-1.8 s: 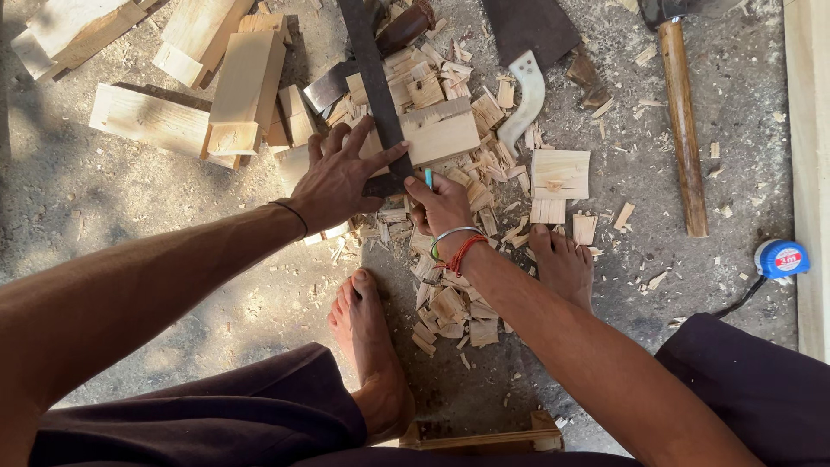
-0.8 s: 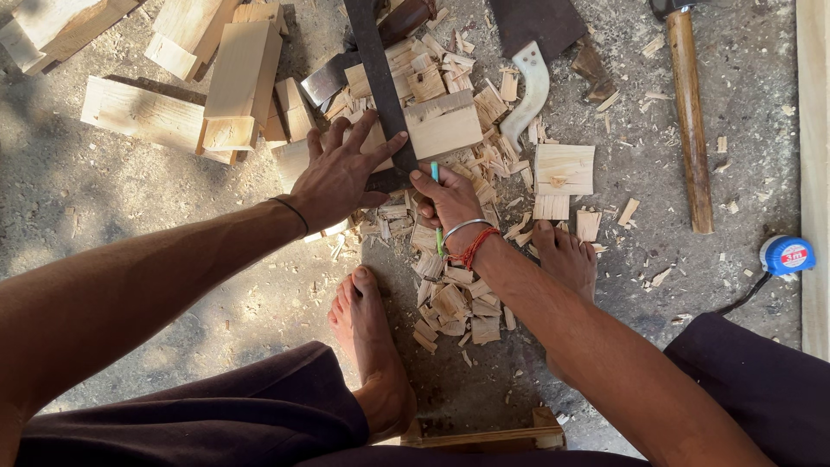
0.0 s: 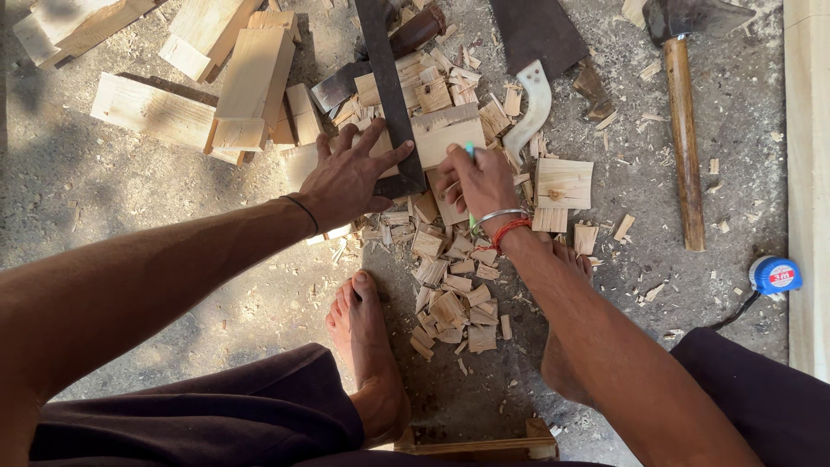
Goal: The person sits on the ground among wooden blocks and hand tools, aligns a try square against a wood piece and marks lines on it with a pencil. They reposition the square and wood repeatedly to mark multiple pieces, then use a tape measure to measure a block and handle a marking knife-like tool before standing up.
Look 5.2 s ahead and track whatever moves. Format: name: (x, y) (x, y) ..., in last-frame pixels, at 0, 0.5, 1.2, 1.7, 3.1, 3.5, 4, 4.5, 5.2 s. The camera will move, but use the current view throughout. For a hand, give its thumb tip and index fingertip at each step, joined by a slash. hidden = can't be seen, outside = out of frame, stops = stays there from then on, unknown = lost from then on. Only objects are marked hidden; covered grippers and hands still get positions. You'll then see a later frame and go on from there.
metal try square: (394, 109) (396, 106) (403, 110) (401, 102) (362, 111) (343, 125) (340, 119) (359, 111) (353, 110)
green and blue pencil: (471, 175) (440, 128) (458, 184) (443, 182) (390, 182) (382, 171) (381, 169) (404, 171) (398, 177)
rectangular wooden block with pencil marks: (386, 149) (378, 155) (389, 150) (390, 149) (396, 149) (395, 146) (398, 144) (421, 145) (419, 149)
left hand: (390, 216)/(410, 149) (393, 214)/(414, 147) (398, 213)/(417, 147) (399, 213)/(418, 145) (378, 195)/(395, 200) (368, 192)/(383, 187) (368, 190)/(381, 188) (388, 191)/(398, 186) (375, 193)/(391, 193)
right hand: (449, 150)/(441, 173) (430, 127)/(433, 118) (446, 174)/(453, 171) (425, 171)/(423, 188) (382, 212)/(372, 168) (394, 207)/(350, 161) (391, 207)/(349, 159) (409, 205)/(368, 162) (402, 210)/(363, 165)

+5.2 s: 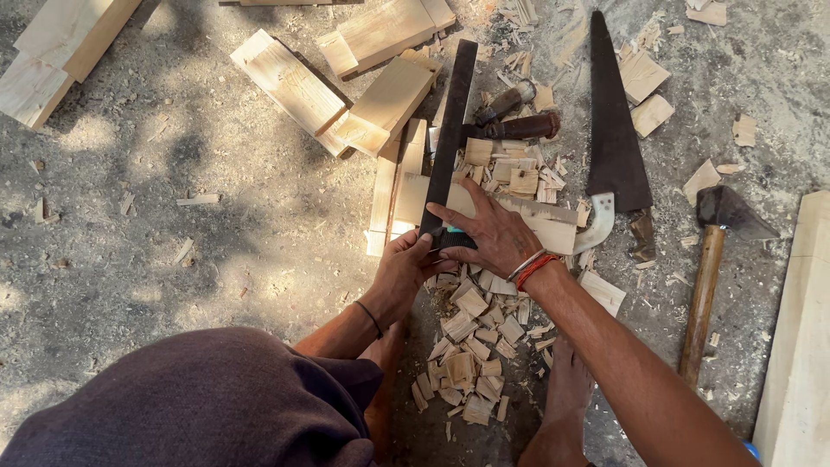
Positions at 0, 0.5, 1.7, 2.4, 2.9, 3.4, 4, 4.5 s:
green and blue pencil: (455, 230) (456, 229) (458, 230) (457, 230) (456, 229) (437, 228) (403, 198) (399, 214)
left hand: (427, 234)/(441, 240) (426, 235)/(442, 242) (432, 240)/(446, 236) (429, 241)/(444, 238) (430, 239)/(425, 242) (418, 223)/(421, 228) (398, 202)/(393, 199) (391, 222)/(384, 217)

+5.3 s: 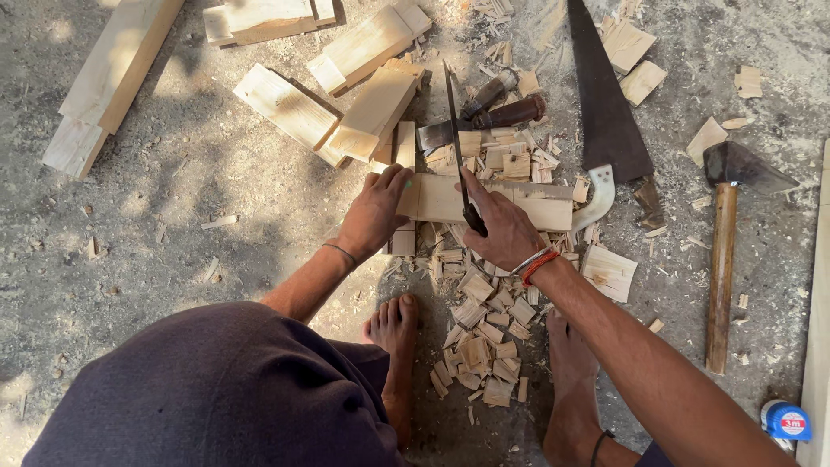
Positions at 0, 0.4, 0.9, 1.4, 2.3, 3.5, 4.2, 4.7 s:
metal try square: (460, 169) (527, 121) (573, 118) (459, 173) (466, 153) stops
green and blue pencil: (407, 182) (369, 132) (451, 170) (429, 192) (419, 210) (530, 232) (504, 213) (500, 202)
rectangular wooden block with pencil marks: (484, 202) (458, 178) (420, 191) (419, 204) (416, 199) stops
left hand: (409, 223)/(407, 171) (405, 197)/(398, 119) (452, 227)/(458, 153) (438, 232)/(439, 170) (443, 248)/(473, 194) (441, 251)/(461, 204) stops
right hand: (473, 232)/(468, 163) (523, 173)/(503, 163) (556, 168)/(545, 156) (483, 239)/(467, 240) (453, 225)/(450, 219) (538, 194)/(511, 204) (496, 212)/(496, 216) (488, 200)/(488, 188)

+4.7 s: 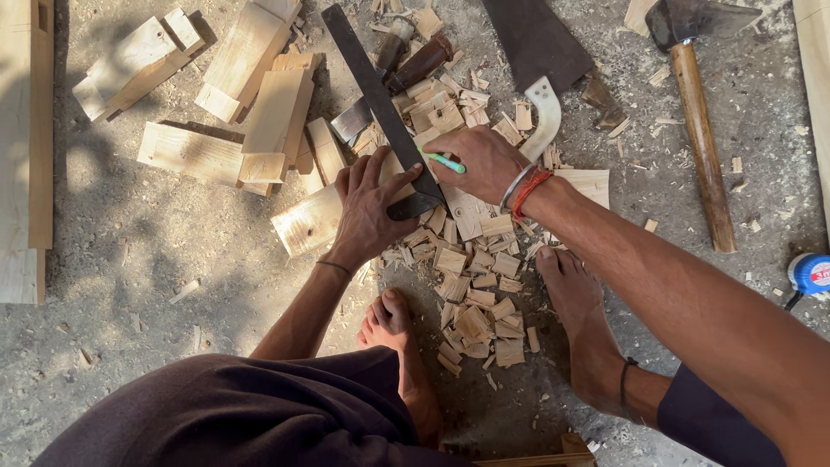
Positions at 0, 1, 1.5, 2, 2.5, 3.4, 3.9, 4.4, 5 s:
metal try square: (390, 123) (378, 162) (395, 144) (388, 153) (384, 147) stops
green and blue pencil: (446, 162) (433, 171) hidden hidden hidden (420, 188) (319, 172) (366, 227) (343, 236)
rectangular wooden block with pencil marks: (363, 196) (378, 194) (405, 184) stops
left hand: (417, 229)/(418, 172) (398, 238)/(404, 236) (428, 212)/(444, 212) (423, 216)/(435, 213) (422, 213)/(437, 215) (421, 187)/(426, 187) (311, 177)/(305, 179) (359, 222)/(348, 221) (336, 236)/(331, 235)
right hand: (433, 166)/(430, 152) (441, 200)/(422, 150) (455, 234)/(412, 174) (445, 231)/(401, 181) (447, 231)/(403, 180) (446, 229)/(399, 177) (440, 234)/(397, 176) stops

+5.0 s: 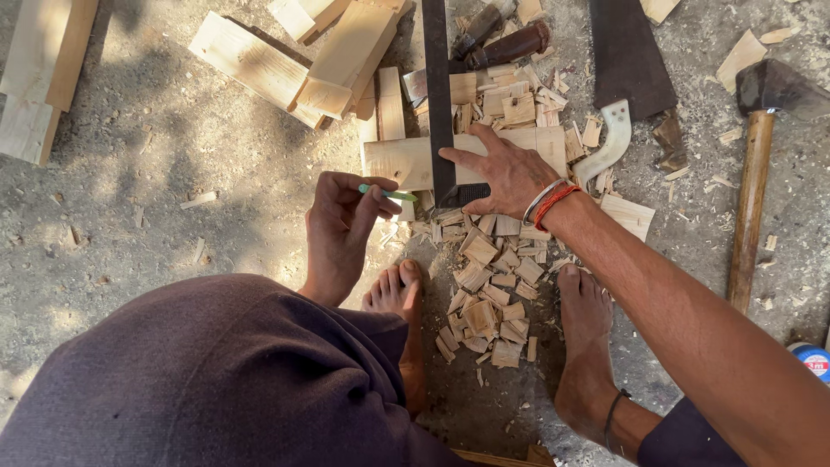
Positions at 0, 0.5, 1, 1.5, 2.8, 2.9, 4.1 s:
metal try square: (440, 114) (441, 116) (522, 103) (462, 64) (325, 226) stops
green and blue pencil: (386, 193) (408, 59) (432, 128) (414, 157) (475, 171) (503, 192) (486, 201)
left hand: (380, 191)/(374, 188) (444, 15)/(432, 15) (467, 89)/(454, 102) (457, 96)/(447, 120) (452, 161)/(440, 134) (414, 196)/(428, 126) (420, 184)/(418, 201)
right hand: (466, 219)/(442, 151) (467, 208)/(440, 147) (502, 159)/(492, 144) (449, 168)/(444, 149) (465, 161)/(456, 173) (494, 168)/(482, 176) (470, 179)/(470, 179)

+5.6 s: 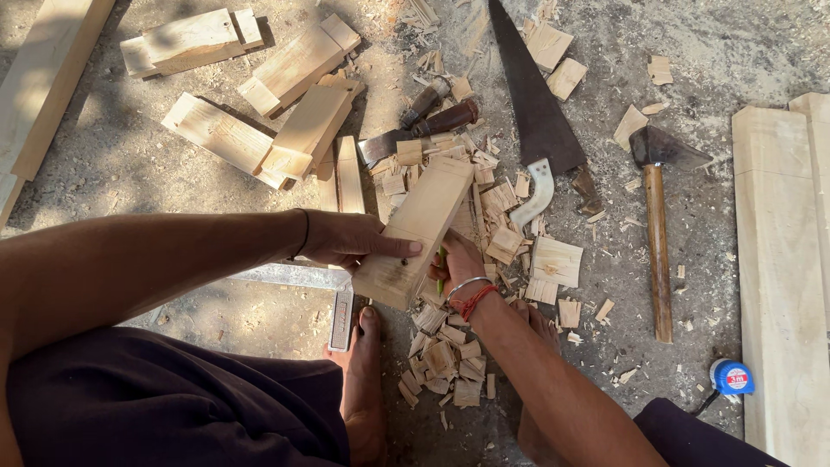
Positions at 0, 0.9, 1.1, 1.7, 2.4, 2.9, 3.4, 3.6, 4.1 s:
green and blue pencil: (441, 270) (469, 205) (507, 184) (541, 215) (534, 241) stops
rectangular wooden block with pencil marks: (415, 231) (397, 235) (398, 234) (393, 241) (393, 226) (416, 224) (473, 91) (487, 59) (435, 242)
brown wooden marking gauge: (586, 191) (586, 191) (586, 191) (586, 191) (581, 182) (594, 192) (678, 127) (646, 111) (474, 217)
left hand: (409, 246)/(403, 257) (371, 232)/(360, 227) (372, 224)/(359, 226) (364, 249)/(346, 233) (364, 246)/(353, 228) (407, 203)/(409, 226) (469, 89)/(447, 97) (466, 71)/(444, 79) (434, 224)/(419, 226)
right hand: (448, 225)/(434, 231) (467, 195)/(459, 209) (502, 172)/(495, 181) (530, 193)/(523, 215) (569, 205)/(574, 181) (592, 218)/(593, 209) (646, 200)/(654, 132) (627, 198)/(633, 113) (504, 234)/(493, 237)

